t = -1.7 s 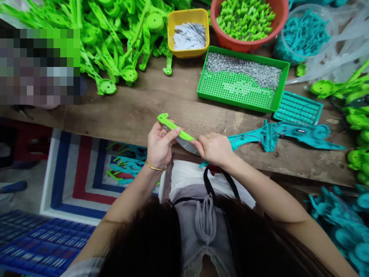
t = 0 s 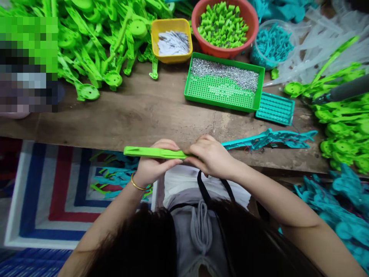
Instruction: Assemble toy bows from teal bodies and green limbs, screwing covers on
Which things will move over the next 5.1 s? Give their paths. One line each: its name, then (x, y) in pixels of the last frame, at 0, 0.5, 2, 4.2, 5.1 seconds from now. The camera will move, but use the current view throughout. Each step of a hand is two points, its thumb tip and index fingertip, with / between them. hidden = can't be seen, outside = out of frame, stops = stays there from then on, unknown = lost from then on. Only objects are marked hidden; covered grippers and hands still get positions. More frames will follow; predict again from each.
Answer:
teal toy bow body: (262, 139) (262, 132) (276, 129) hidden (260, 164)
green bow limb with cover and clear blade: (159, 153) (151, 148) (151, 147) hidden hidden
left hand: (182, 160)/(179, 151) (181, 154)/(176, 149) (173, 149)/(171, 141) unknown
right hand: (184, 160)/(185, 156) (181, 150)/(182, 154) (175, 147)/(176, 145) outside (306, 218)/(285, 208)

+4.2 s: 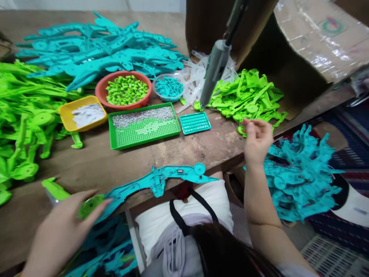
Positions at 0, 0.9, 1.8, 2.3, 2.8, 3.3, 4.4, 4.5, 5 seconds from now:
teal toy bow body: hidden (182, 177) (165, 177) (162, 179) stops
green bow limb half shell: hidden (221, 81) (243, 166) (223, 160) (208, 155) (211, 152) (211, 156) stops
right hand: (252, 125)/(251, 122) (243, 194)/(233, 194) (235, 172)/(230, 171) (268, 176)/(238, 178) (224, 187)/(218, 182) (218, 200)/(209, 198) (218, 194)/(212, 187) (218, 185)/(213, 179) (217, 159)/(218, 152)

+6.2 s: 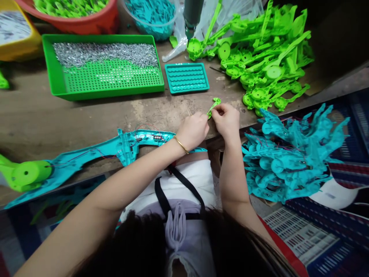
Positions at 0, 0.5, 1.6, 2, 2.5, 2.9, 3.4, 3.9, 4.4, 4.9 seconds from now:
green bow limb half shell: (210, 113) (209, 113) (211, 112) (212, 114) (206, 119) (204, 120) (204, 121) (206, 122) stops
left hand: (205, 123)/(204, 124) (204, 121)/(205, 125) (201, 120)/(213, 97) (201, 123)/(215, 108) (200, 127)/(201, 127) (196, 132)/(195, 132) (195, 133)/(194, 133) (197, 131)/(197, 131) (199, 134)/(199, 135) (197, 133)/(196, 135)
right hand: (213, 111)/(211, 113) (214, 121)/(210, 112) (209, 121)/(204, 119) (208, 125)/(203, 126) (206, 128)/(204, 129) (201, 128)/(200, 130) (203, 131)/(200, 130) (202, 132)/(199, 131) (206, 129)/(202, 128) (203, 136)/(199, 132)

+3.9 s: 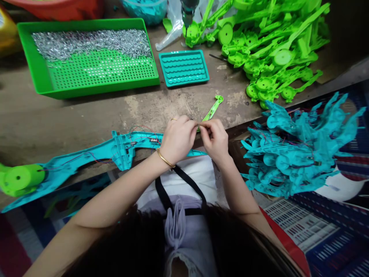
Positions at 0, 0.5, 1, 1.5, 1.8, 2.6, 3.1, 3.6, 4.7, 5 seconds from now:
green bow limb half shell: (206, 117) (205, 119) (205, 119) (205, 120) (204, 121) (206, 118) (199, 119) (199, 120) (198, 117) (200, 116)
left hand: (197, 128)/(196, 127) (199, 131)/(199, 131) (196, 129)/(195, 131) (196, 129)/(194, 131) (198, 132)/(197, 131) (195, 136)/(198, 135) (189, 133)/(192, 132) (188, 132)/(190, 130) (180, 137)/(177, 136) (175, 131)/(175, 131)
right hand: (202, 128)/(199, 128) (207, 125)/(202, 124) (203, 133)/(199, 128) (201, 134)/(197, 132) (202, 132)/(199, 131) (199, 130)/(195, 126) (204, 123)/(202, 120) (202, 123)/(199, 119) (188, 133)/(187, 133) (186, 132)/(187, 134)

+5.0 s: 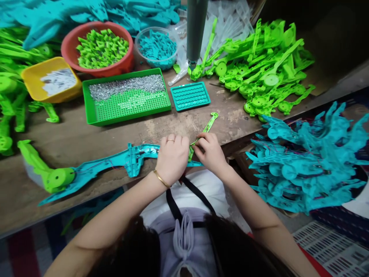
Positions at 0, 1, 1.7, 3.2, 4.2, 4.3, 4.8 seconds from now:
teal toy bow body: (133, 158) (125, 158) (127, 163) (126, 159) stops
green bow limb half shell: (205, 132) (202, 133) (201, 135) (192, 134) stops
left hand: (184, 146)/(184, 146) (163, 151)/(171, 153) (158, 148)/(167, 155) (164, 155)/(164, 151) (193, 163)/(185, 137) (192, 161)/(185, 138) (191, 159)/(188, 140)
right hand: (194, 146)/(194, 148) (178, 154)/(178, 152) (169, 154)/(169, 155) unknown

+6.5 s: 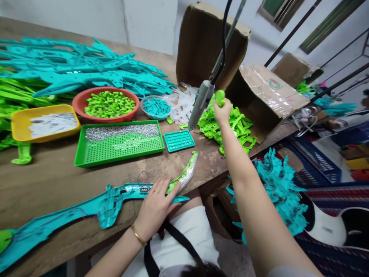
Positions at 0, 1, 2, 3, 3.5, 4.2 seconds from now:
right hand: (215, 104)/(216, 101) (228, 136)/(232, 129) (233, 121)/(231, 123) (224, 132)/(228, 127) (239, 133)/(239, 131) (237, 104)/(235, 102)

